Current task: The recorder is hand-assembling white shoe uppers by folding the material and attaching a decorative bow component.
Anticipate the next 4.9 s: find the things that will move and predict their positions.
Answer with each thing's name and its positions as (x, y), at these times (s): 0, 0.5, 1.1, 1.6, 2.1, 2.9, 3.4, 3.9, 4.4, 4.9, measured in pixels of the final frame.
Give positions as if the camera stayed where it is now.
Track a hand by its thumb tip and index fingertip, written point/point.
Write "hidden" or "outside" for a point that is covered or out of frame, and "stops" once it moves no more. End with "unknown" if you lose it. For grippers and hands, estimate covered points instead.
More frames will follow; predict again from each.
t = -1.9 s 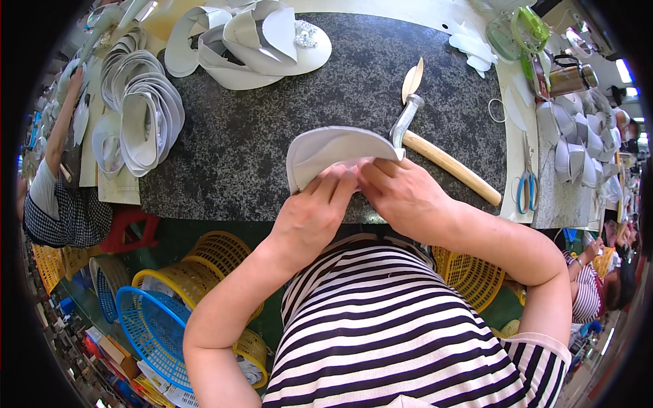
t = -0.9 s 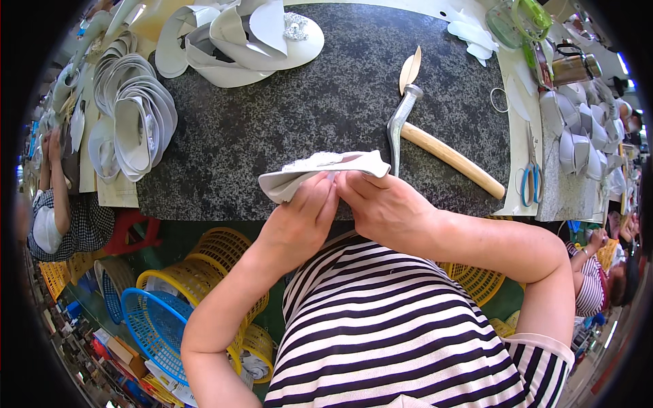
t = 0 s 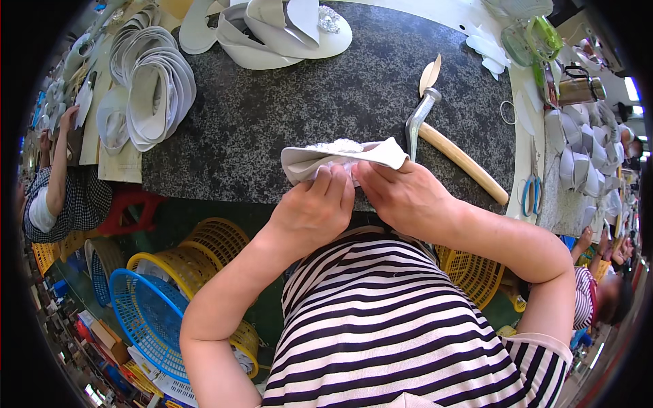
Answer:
white shoe upper with sparkly bow: (342, 159) (342, 163) (342, 153) (340, 144) (350, 178) (351, 160) (343, 116) (344, 112) (345, 104) (341, 101)
left hand: (335, 196)/(346, 172) (330, 200)/(337, 181) (332, 196)/(340, 173) (334, 182)/(337, 168) (317, 212)/(324, 194) (307, 207)/(313, 177) (302, 177)/(307, 144) (331, 163)/(336, 142) (341, 148)/(341, 131) (345, 130)/(341, 131)
right hand: (379, 200)/(360, 170) (383, 200)/(360, 177) (374, 196)/(349, 169) (377, 188)/(345, 164) (384, 219)/(353, 202) (371, 206)/(344, 175) (389, 164)/(371, 139) (385, 170)/(357, 145) (390, 171)/(366, 144) (385, 167)/(365, 140)

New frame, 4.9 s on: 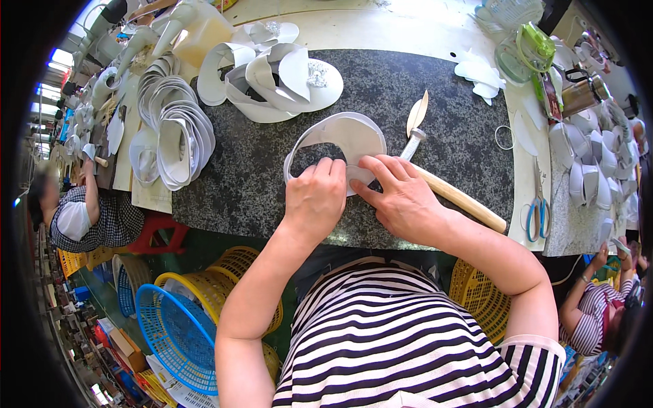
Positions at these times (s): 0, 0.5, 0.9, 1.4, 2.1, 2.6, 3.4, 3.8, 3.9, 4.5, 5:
white shoe upper with sparkly bow: (337, 148) (337, 146) (343, 142) (335, 165) (336, 181) (339, 179) (341, 181) (342, 184) (341, 185) (337, 183) (337, 179)
left hand: (341, 174)/(338, 175) (350, 179)/(347, 172) (337, 186)/(333, 174) (318, 206)/(319, 200) (320, 202)/(320, 189) (324, 213)/(328, 193) (330, 215)/(333, 193) (329, 229)/(334, 204) (329, 232)/(337, 210) (313, 215)/(322, 198) (313, 207)/(319, 192)
right hand: (379, 205)/(359, 182) (379, 207)/(358, 187) (379, 206)/(361, 181) (356, 237)/(338, 209) (357, 238)/(334, 212) (378, 208)/(359, 184) (373, 211)/(356, 191) (384, 222)/(366, 194) (382, 226)/(364, 195) (365, 224)/(349, 203) (360, 217)/(347, 200)

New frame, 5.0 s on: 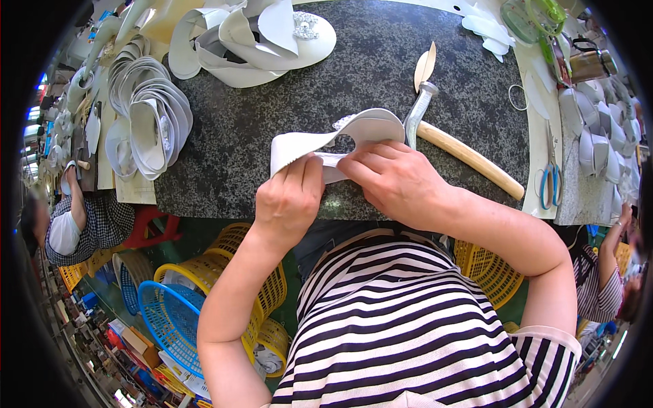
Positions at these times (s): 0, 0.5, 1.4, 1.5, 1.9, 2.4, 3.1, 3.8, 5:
white shoe upper with sparkly bow: (337, 143) (339, 134) (339, 156) (340, 156) (299, 121) (301, 106) (317, 161) (309, 153) (320, 161)
left hand: (310, 177)/(316, 159) (308, 179)/(321, 157) (318, 203)/(321, 190) (319, 202)/(322, 190) (329, 186)/(325, 190) (323, 170)/(331, 147) (321, 206)/(312, 165) (314, 193)/(317, 176) (317, 195)/(323, 175)
right hand: (366, 185)/(350, 167) (365, 180)/(353, 163) (389, 204)/(361, 176) (379, 205)/(353, 176) (361, 190)/(345, 169) (392, 141)/(369, 129) (389, 193)/(356, 166) (345, 191)/(337, 180) (363, 210)/(340, 187)

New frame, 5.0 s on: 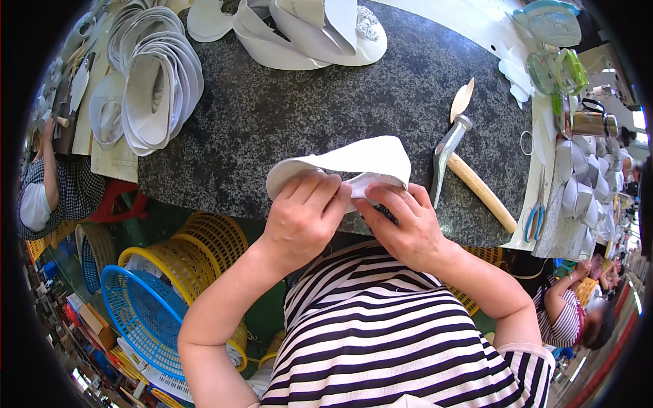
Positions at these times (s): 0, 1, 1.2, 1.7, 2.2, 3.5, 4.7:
left hand: (333, 205)/(345, 186) (335, 196)/(350, 177) (334, 204)/(350, 182) (340, 189)/(345, 173) (338, 200)/(348, 179) (294, 232)/(324, 209) (333, 179)/(354, 135)
right hand: (376, 226)/(359, 200) (379, 224)/(359, 197) (383, 224)/(363, 200) (377, 220)/(363, 187) (382, 222)/(369, 196) (378, 228)/(349, 199) (461, 185)/(468, 161)

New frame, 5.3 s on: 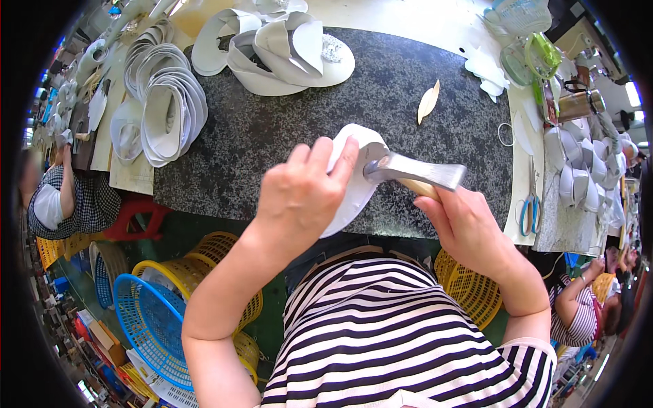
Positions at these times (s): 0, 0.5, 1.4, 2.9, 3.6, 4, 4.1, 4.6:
white shoe upper with sparkly bow: (349, 175) (356, 183) (332, 178) (366, 177) (357, 192) (365, 158) (368, 143) (337, 163)
wooden-handled cobbler's hammer: (420, 184) (402, 172) (386, 196) (476, 164) stops
left hand: (325, 171)/(352, 141) (327, 173)/(348, 138) (310, 224)/(313, 203) (345, 251)/(354, 243) (325, 163)/(322, 164) (314, 162)/(308, 153) (304, 172)/(315, 151) (304, 177)/(285, 129)
right hand: (421, 209)/(424, 186) (396, 190)/(404, 178) (374, 210)/(387, 200) (418, 157)/(407, 158) (385, 174)/(382, 167) (403, 159)/(389, 141) (402, 173)/(385, 147) (390, 167)/(381, 150)

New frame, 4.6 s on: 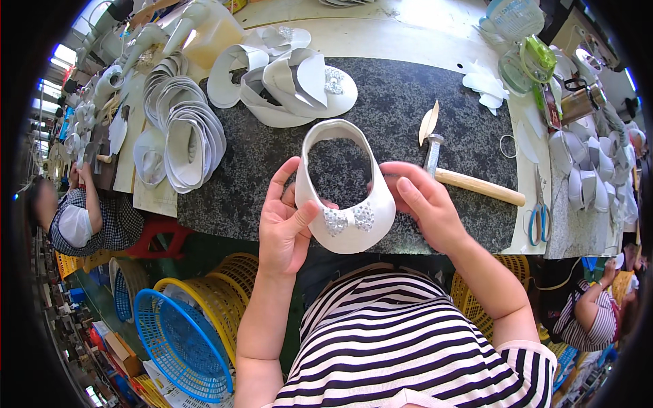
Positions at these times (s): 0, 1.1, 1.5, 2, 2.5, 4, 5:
white shoe upper with sparkly bow: (344, 189) (385, 204) (360, 189) (396, 190) (335, 163) (240, 206) (192, 164)
white shoe upper with loose lining: (296, 84) (296, 84) (296, 84) (296, 84) (296, 84) (296, 84) (355, 94)
left hand: (314, 203)/(296, 160) (321, 198)/(329, 183) (344, 213)/(337, 210) (359, 236)/(339, 195) (313, 194)/(314, 172) (214, 170)/(217, 140) (534, 345)/(572, 323)
right hand: (392, 190)/(384, 175) (409, 168)/(392, 159) (381, 203)/(375, 181) (374, 243)/(371, 231) (379, 198)/(373, 190) (328, 189)/(316, 169) (371, 62)/(361, 70)

